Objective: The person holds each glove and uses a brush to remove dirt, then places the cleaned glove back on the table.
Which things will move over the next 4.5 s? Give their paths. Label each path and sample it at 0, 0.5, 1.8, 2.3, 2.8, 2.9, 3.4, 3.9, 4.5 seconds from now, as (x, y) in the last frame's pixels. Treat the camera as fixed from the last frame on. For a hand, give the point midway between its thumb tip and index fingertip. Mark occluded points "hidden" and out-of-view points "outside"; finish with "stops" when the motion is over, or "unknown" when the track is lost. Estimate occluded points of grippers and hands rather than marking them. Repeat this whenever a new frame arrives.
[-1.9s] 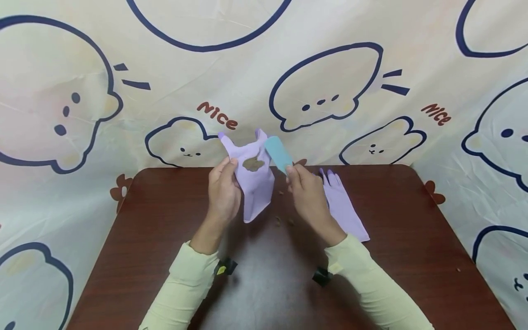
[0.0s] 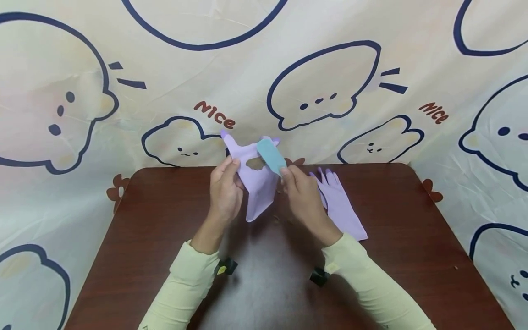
light blue scrub brush: (276, 160) (264, 163) (271, 164) (274, 163) (275, 161) (279, 160) (263, 166) (272, 163) (266, 164)
right hand: (278, 176) (270, 179) (277, 179) (277, 179) (279, 176) (282, 174) (269, 181) (275, 178) (270, 181)

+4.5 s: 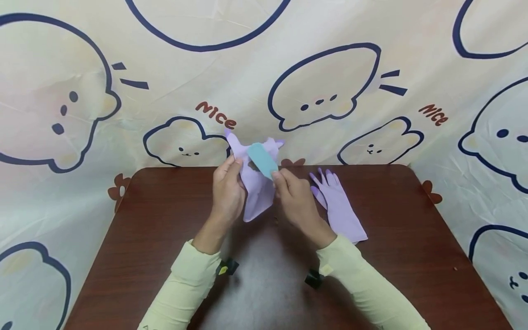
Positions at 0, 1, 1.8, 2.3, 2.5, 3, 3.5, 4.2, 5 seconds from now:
purple rubber glove: (257, 180) (253, 178) (258, 184) (246, 175) (253, 179) (246, 176) (254, 179) (253, 177) (247, 177)
left hand: (239, 154) (237, 151) (242, 155) (231, 150) (233, 150) (227, 150) (238, 153) (236, 153) (231, 154)

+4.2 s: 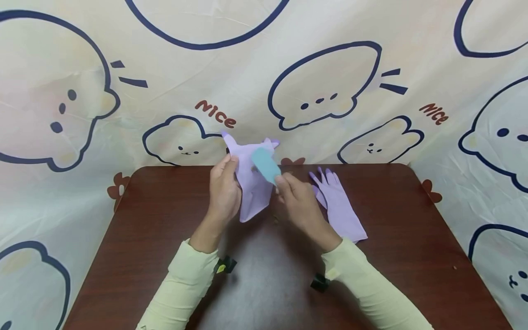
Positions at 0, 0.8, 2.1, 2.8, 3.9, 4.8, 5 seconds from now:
purple rubber glove: (252, 176) (247, 176) (241, 169) (254, 182) (247, 175) (246, 170) (251, 167)
light blue scrub brush: (270, 171) (269, 168) (269, 170) (266, 162) (279, 164) (273, 172) (259, 189)
left hand: (236, 152) (230, 153) (221, 147) (238, 157) (228, 153) (226, 146) (226, 143)
right hand: (272, 185) (270, 183) (271, 185) (269, 178) (278, 179) (274, 189) (266, 200)

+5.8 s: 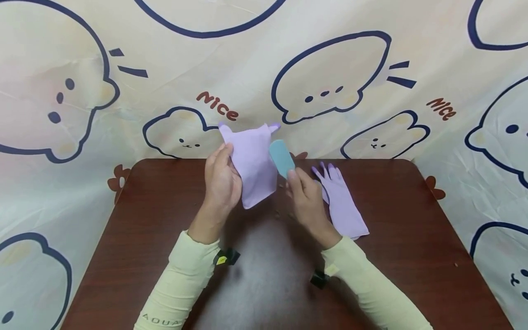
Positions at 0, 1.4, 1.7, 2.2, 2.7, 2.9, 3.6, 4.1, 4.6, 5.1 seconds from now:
purple rubber glove: (254, 164) (268, 180) (282, 192) (277, 186) (272, 185) (271, 187) (267, 183) stops
light blue scrub brush: (285, 163) (272, 150) (277, 143) (291, 142) (294, 143) (295, 143) (295, 142) (267, 154) (267, 152) (277, 152)
left hand: (229, 138) (250, 156) (256, 165) (256, 174) (246, 160) (247, 159) (242, 155) (246, 153) (254, 158) (252, 169)
right hand: (282, 181) (262, 167) (268, 157) (277, 155) (279, 157) (279, 155) (283, 159) (269, 174) (268, 173) (279, 171)

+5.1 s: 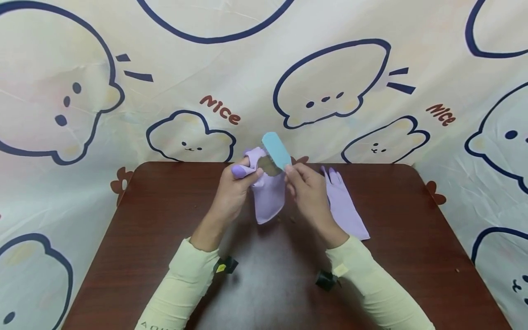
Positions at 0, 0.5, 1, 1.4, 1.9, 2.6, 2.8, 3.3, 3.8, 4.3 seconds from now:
light blue scrub brush: (279, 155) (275, 154) (278, 156) (290, 151) (273, 159) (293, 153) (277, 161) (281, 158) (283, 155) (274, 156)
right hand: (281, 174) (279, 175) (281, 175) (288, 171) (277, 177) (292, 172) (282, 177) (285, 175) (285, 174) (278, 174)

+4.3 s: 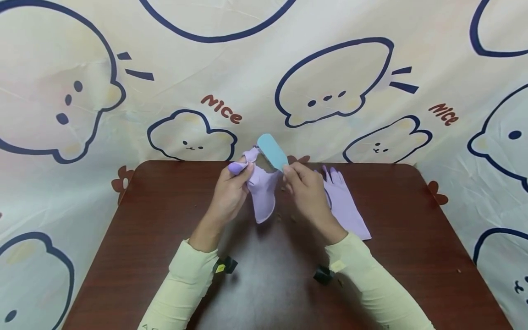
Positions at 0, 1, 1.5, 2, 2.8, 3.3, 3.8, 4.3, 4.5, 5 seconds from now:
light blue scrub brush: (276, 156) (274, 156) (288, 150) (272, 159) (267, 160) (279, 156) (265, 165) (279, 159) (292, 153) (270, 167)
left hand: (248, 167) (251, 161) (245, 159) (251, 161) (254, 161) (248, 157) (245, 153) (238, 153) stops
right hand: (280, 173) (278, 174) (287, 170) (275, 176) (272, 176) (282, 173) (271, 182) (283, 175) (290, 172) (273, 184)

